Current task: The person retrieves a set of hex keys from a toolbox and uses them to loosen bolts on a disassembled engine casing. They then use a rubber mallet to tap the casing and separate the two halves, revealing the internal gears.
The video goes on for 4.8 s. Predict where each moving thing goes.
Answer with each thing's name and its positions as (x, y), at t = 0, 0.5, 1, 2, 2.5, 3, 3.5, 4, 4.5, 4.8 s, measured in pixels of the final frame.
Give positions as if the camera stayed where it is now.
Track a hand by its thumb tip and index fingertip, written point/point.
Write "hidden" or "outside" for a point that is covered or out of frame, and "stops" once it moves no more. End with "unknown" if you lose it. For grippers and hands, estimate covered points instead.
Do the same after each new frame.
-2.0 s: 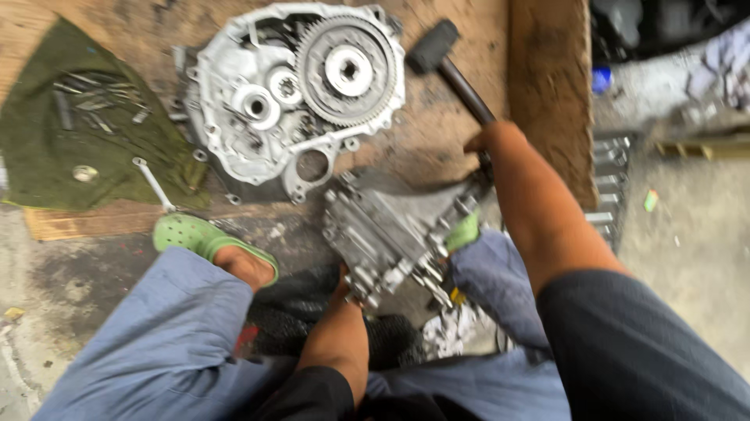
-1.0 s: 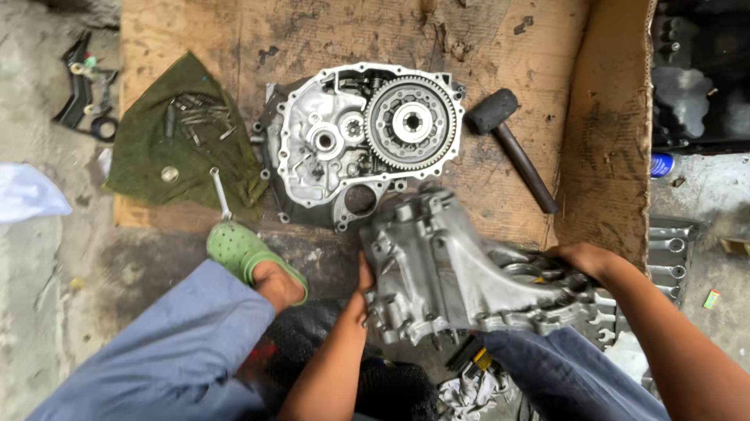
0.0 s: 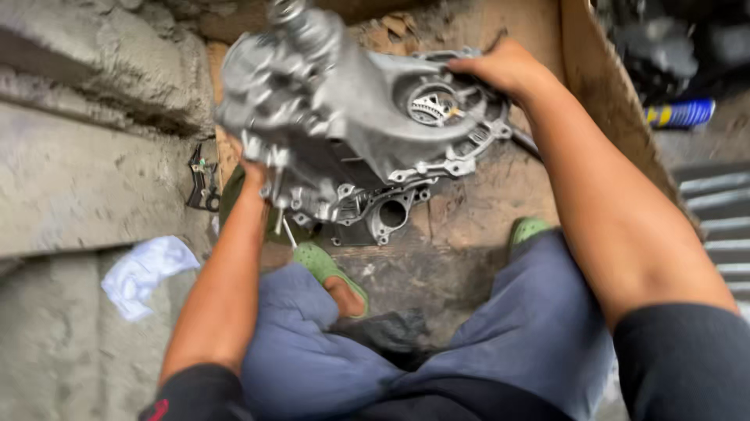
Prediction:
silver domed gearbox casing half: (352, 115) (341, 130) (341, 133) (352, 136) (356, 148) (362, 149) (368, 154) (371, 159) (369, 160) (362, 159)
left hand: (229, 116)/(252, 98) (227, 137)/(248, 122) (232, 137)/(264, 124) (259, 144)/(284, 139) (269, 153)/(292, 146) (278, 158)/(297, 149) (283, 157)/(298, 148) (293, 159)/(308, 150) (293, 158)/(308, 155) (273, 166)/(285, 164)
right hand: (448, 62)/(473, 74) (404, 71)/(432, 72) (402, 77)/(433, 74) (403, 82)/(435, 79) (403, 88)/(429, 80) (399, 90)/(425, 80) (398, 96)/(422, 89) (401, 96)/(424, 94) (406, 98)/(426, 98) (408, 99)/(429, 95)

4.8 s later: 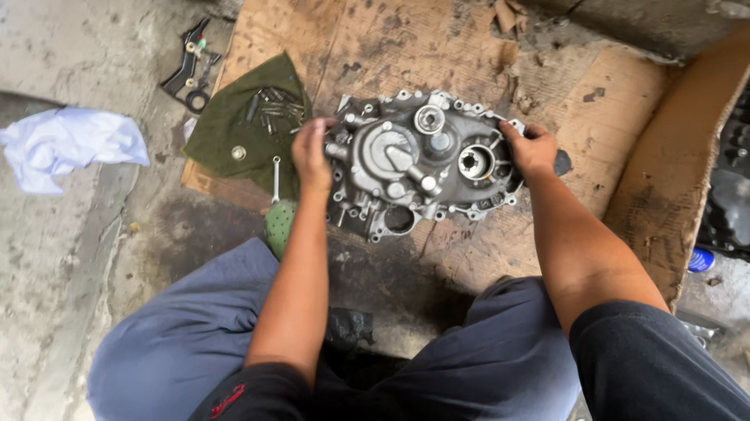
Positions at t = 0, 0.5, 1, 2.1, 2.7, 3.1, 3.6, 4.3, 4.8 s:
left hand: (322, 115)/(334, 116) (343, 90)/(337, 125) (336, 105)/(337, 126) (336, 113)/(336, 130) (334, 105)/(337, 116) (332, 103)/(335, 113) (331, 105)/(334, 116) (329, 111)/(333, 121) (335, 116)/(338, 123)
right hand: (500, 114)/(518, 118) (487, 141)/(519, 115) (481, 164)/(505, 134) (481, 170)/(508, 135) (529, 127)/(546, 129) (534, 135)/(548, 138) (541, 150)/(549, 137) (531, 162)/(537, 151) (530, 165)/(535, 153)

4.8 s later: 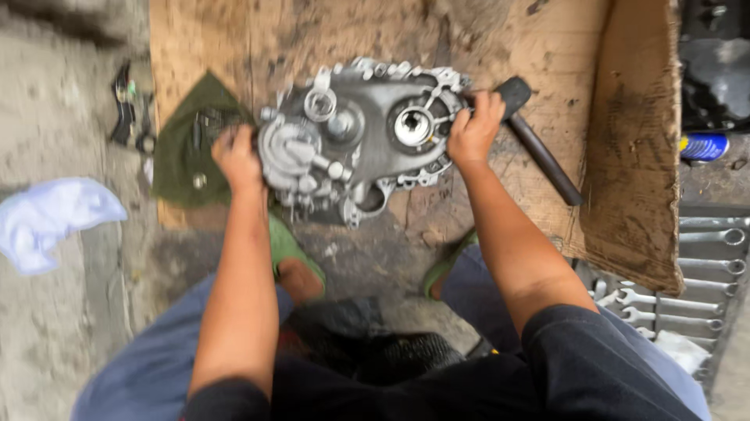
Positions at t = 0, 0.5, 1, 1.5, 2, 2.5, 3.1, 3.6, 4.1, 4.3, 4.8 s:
silver domed gearbox casing half: (354, 133) (353, 128) (358, 131) (356, 131) (343, 130) (331, 139) (321, 139) (310, 151) (312, 152) (321, 143) (337, 140)
left hand: (246, 118)/(252, 124) (247, 129)/(251, 146) (251, 124)/(255, 140) (248, 121)/(253, 137) (255, 117)/(258, 137) (250, 114)/(258, 135) (242, 109)/(250, 125) (238, 174)/(258, 186) (267, 184)/(302, 207) (275, 178)/(314, 206) (301, 179)/(334, 210)
right hand: (465, 102)/(465, 88) (453, 81)/(451, 64) (458, 82)/(461, 67) (458, 87)/(458, 71) (320, 90)/(330, 52) (292, 96)/(309, 53) (269, 98)/(290, 48) (265, 95)/(278, 48) (296, 80)/(319, 42) (319, 80)/(346, 50) (359, 88)/(350, 73)

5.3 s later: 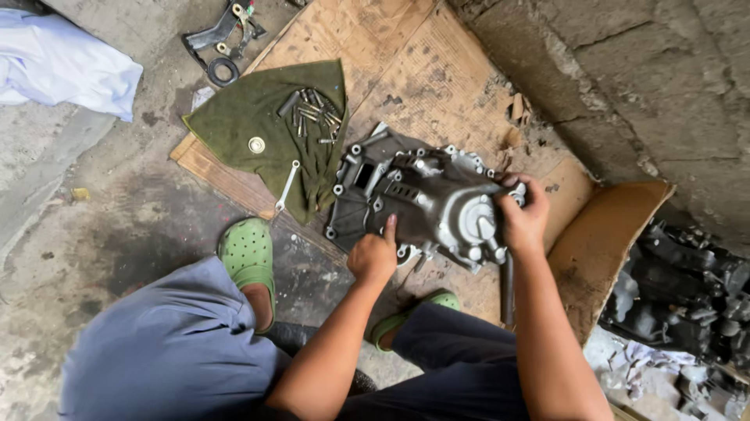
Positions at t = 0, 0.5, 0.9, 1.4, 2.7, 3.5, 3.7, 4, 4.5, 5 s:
left hand: (394, 216)/(380, 247) (395, 220)/(382, 251) (396, 210)/(378, 242) (383, 203)/(358, 232) (345, 217)/(336, 235) (346, 218)/(330, 224) (349, 219)/(329, 224) (363, 186)/(353, 182) (405, 146)/(398, 163) (394, 152)/(384, 171)
right hand: (502, 194)/(507, 183) (506, 193)/(508, 182) (498, 182)/(506, 167) (552, 211)/(547, 207) (523, 227)/(527, 214) (526, 229)/(532, 213) (521, 230)/(530, 214) (514, 232)/(521, 218) stops

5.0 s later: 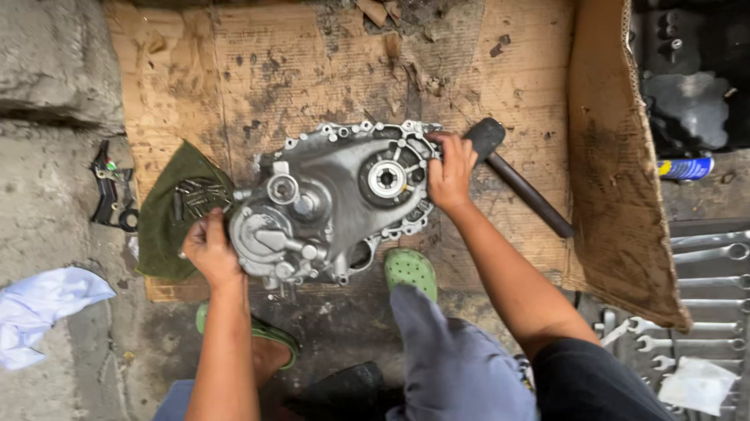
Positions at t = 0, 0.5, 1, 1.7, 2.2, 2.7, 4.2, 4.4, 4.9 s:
silver domed gearbox casing half: (328, 201) (340, 202) (340, 197) (339, 200) (323, 207) (324, 197) (323, 186) stops
black rubber mallet: (513, 173) (513, 173) (513, 173) (513, 173) (513, 173) (513, 173) (446, 186) (581, 139) (473, 104)
left hand: (214, 205)/(223, 225) (218, 205)/(230, 225) (225, 205)/(236, 226) (236, 211)/(243, 234) (238, 209)/(247, 228) (234, 201)/(242, 219) (285, 262)/(286, 259) (287, 264)/(290, 261) (277, 264)/(284, 257)
right hand: (436, 157)/(436, 133) (428, 155)/(423, 132) (424, 134)/(433, 133) (407, 118)/(422, 105) (322, 190)/(314, 148) (316, 174)/(313, 134) (451, 211)/(424, 240) (577, 180)/(525, 205) (479, 184)/(500, 189)

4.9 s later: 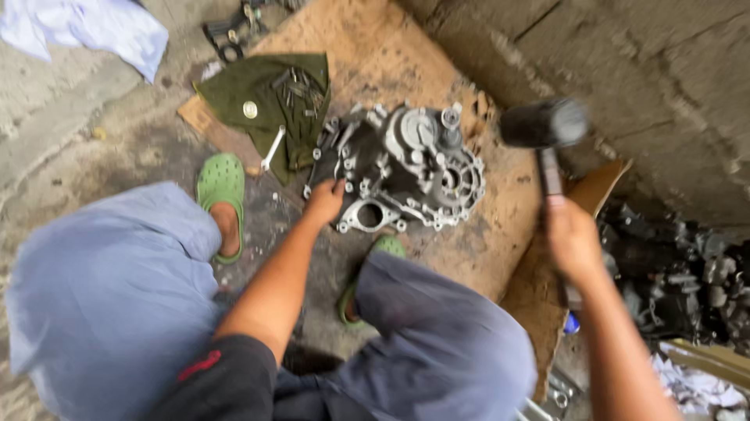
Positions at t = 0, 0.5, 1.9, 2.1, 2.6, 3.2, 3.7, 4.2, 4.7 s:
black rubber mallet: (551, 181) (453, 167) (386, 160) (390, 148) (400, 152) (431, 150) (453, 223) (461, 235) (593, 164)
left hand: (348, 173)/(343, 177) (343, 168)/(344, 176) (343, 165)/(353, 179) (346, 164)/(353, 183) (346, 165)/(347, 182) (350, 163)/(354, 182) stops
right hand: (559, 203)/(550, 221) (457, 169)/(443, 202) (390, 159)/(376, 199) (400, 150)/(380, 183) (406, 149)/(387, 183) (443, 157)/(411, 183) (475, 212)/(437, 222) (477, 225)/(438, 236) (571, 162)/(572, 173)

